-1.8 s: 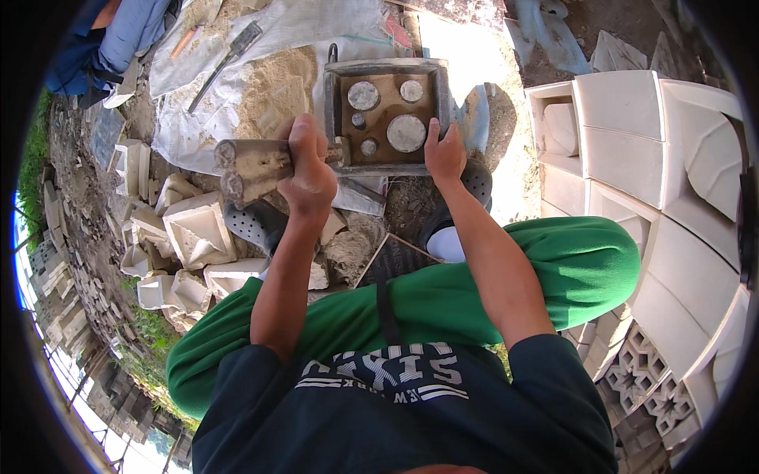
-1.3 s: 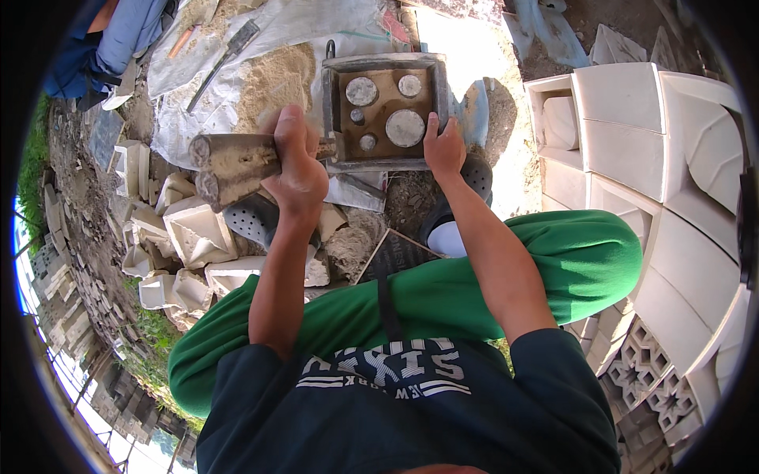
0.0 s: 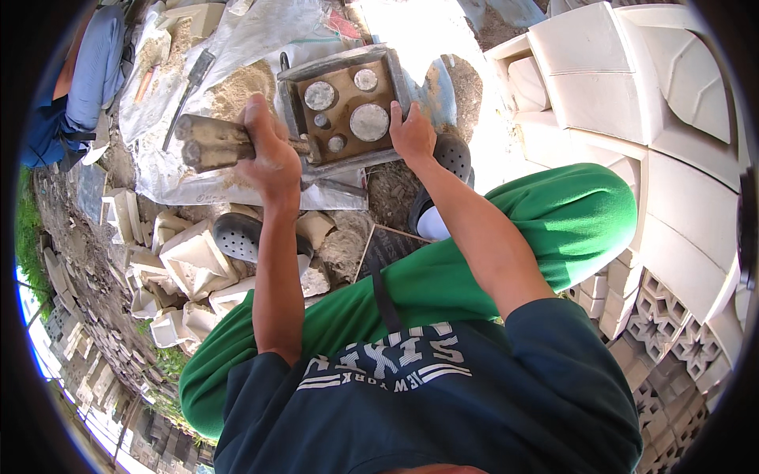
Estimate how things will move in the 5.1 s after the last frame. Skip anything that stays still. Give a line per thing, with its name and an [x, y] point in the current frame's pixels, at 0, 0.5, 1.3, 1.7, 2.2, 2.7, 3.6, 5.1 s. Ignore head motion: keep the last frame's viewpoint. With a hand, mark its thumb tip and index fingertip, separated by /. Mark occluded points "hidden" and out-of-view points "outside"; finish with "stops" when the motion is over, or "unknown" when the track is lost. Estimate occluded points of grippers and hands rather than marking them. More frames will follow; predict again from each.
metal tamper with twin-bar handle: [244, 143] [267, 141] [247, 148] [239, 155] [262, 140] [265, 138] [241, 146] [256, 122]
left hand: [251, 98]/[262, 141] [258, 104]/[276, 140] [255, 102]/[266, 146] [248, 107]/[259, 152] [263, 105]/[274, 140] [273, 99]/[281, 135] [249, 102]/[264, 141] [260, 86]/[265, 123]

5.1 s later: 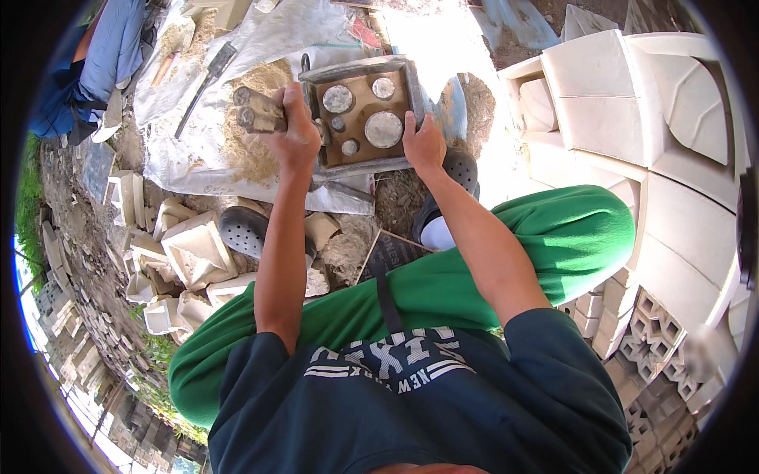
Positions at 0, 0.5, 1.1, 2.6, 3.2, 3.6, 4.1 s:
metal tamper with twin-bar handle: [280, 118] [285, 92] [297, 70] [280, 34] [288, 82] [273, 97] [280, 105]
left hand: [288, 84]/[288, 120] [300, 59]/[309, 93] [312, 43]/[319, 73] [298, 6]/[302, 44] [299, 46]/[308, 78] [288, 66]/[299, 86] [290, 76]/[300, 103]

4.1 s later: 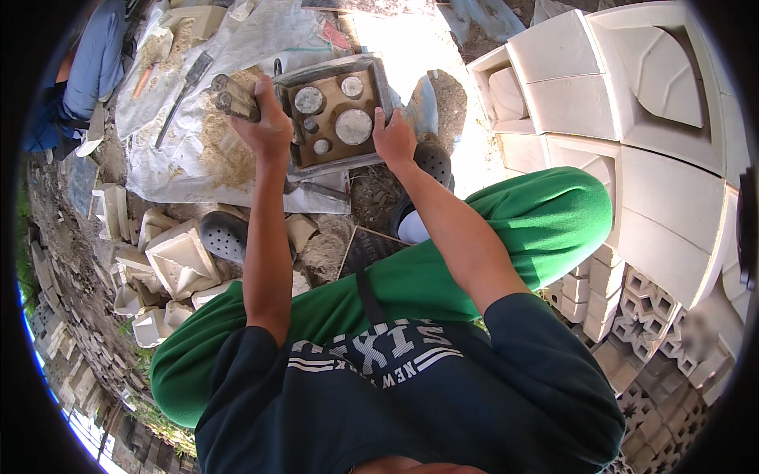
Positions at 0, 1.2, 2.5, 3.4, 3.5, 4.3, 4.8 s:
metal tamper with twin-bar handle: [251, 107] [244, 119] [248, 105] [427, 24] [399, 52] [329, 79] [337, 87]
left hand: [260, 78]/[270, 104] [256, 80]/[259, 116] [262, 75]/[273, 101] [425, 62]/[367, 60] [421, 101]/[373, 55] [291, 130]/[295, 134] [292, 129]/[297, 140]
right hand: [379, 113]/[391, 122] [379, 112]/[391, 122] [380, 113]/[393, 120] [340, 67]/[345, 40] [348, 62]/[347, 54] [323, 36]/[340, 54] [319, 60]/[331, 69]

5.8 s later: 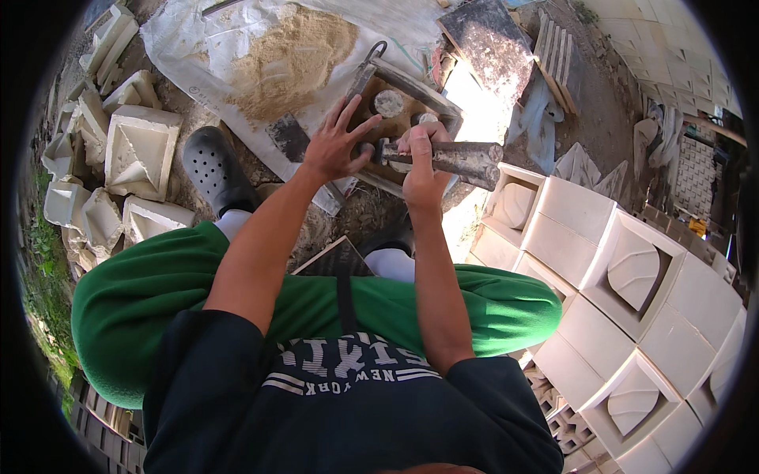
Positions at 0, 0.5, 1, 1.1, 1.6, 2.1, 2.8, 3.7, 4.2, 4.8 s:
metal tamper with twin-bar handle: [433, 156] [468, 167] [510, 138] [477, 128] [513, 122] [525, 111] [481, 112] [537, 127] [516, 144] [482, 123]
right hand: [418, 130]/[410, 142] [466, 128]/[453, 161] [506, 96]/[499, 133] [475, 96]/[468, 122] [516, 89]/[506, 114] [519, 76]/[516, 105] [467, 85]/[467, 104] [530, 87]/[528, 105] [519, 106]/[512, 125] [489, 94]/[493, 121]

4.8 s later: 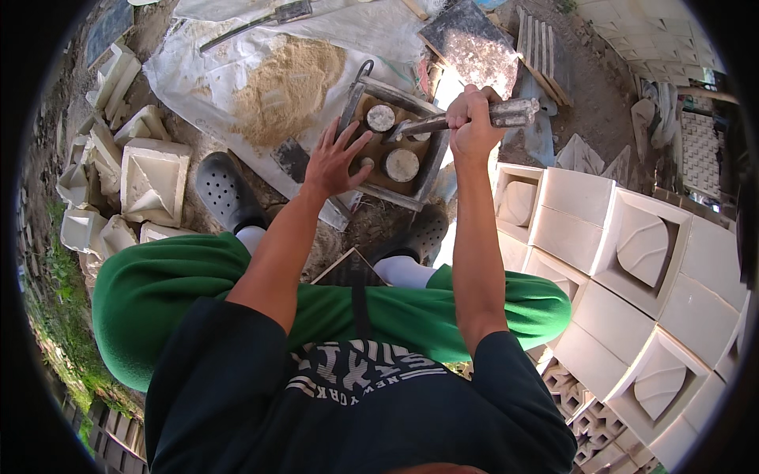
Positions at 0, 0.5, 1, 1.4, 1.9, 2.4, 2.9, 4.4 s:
metal tamper with twin-bar handle: [465, 120] [544, 169] [495, 140] [487, 153] [496, 177] [483, 207] [487, 209] [474, 205]
right hand: [468, 92]/[475, 116] [574, 150]/[564, 161] [505, 107]/[493, 132] [492, 121]/[486, 131] [498, 145]/[491, 166] [487, 180]/[479, 204] [503, 185]/[492, 208] [493, 186]/[486, 207]

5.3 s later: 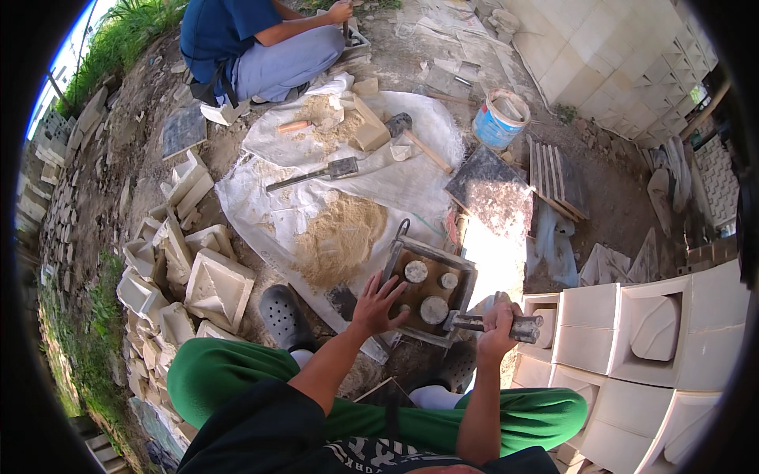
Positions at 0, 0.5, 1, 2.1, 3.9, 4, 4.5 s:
metal tamper with twin-bar handle: [492, 325] [496, 302] [507, 274] [493, 290] [493, 306] [500, 305] [517, 271]
right hand: [506, 301]/[504, 314] [503, 281]/[502, 298] [505, 250]/[506, 265] [489, 265]/[485, 282] [495, 285]/[499, 305] [502, 283]/[505, 300] [522, 247]/[521, 266]

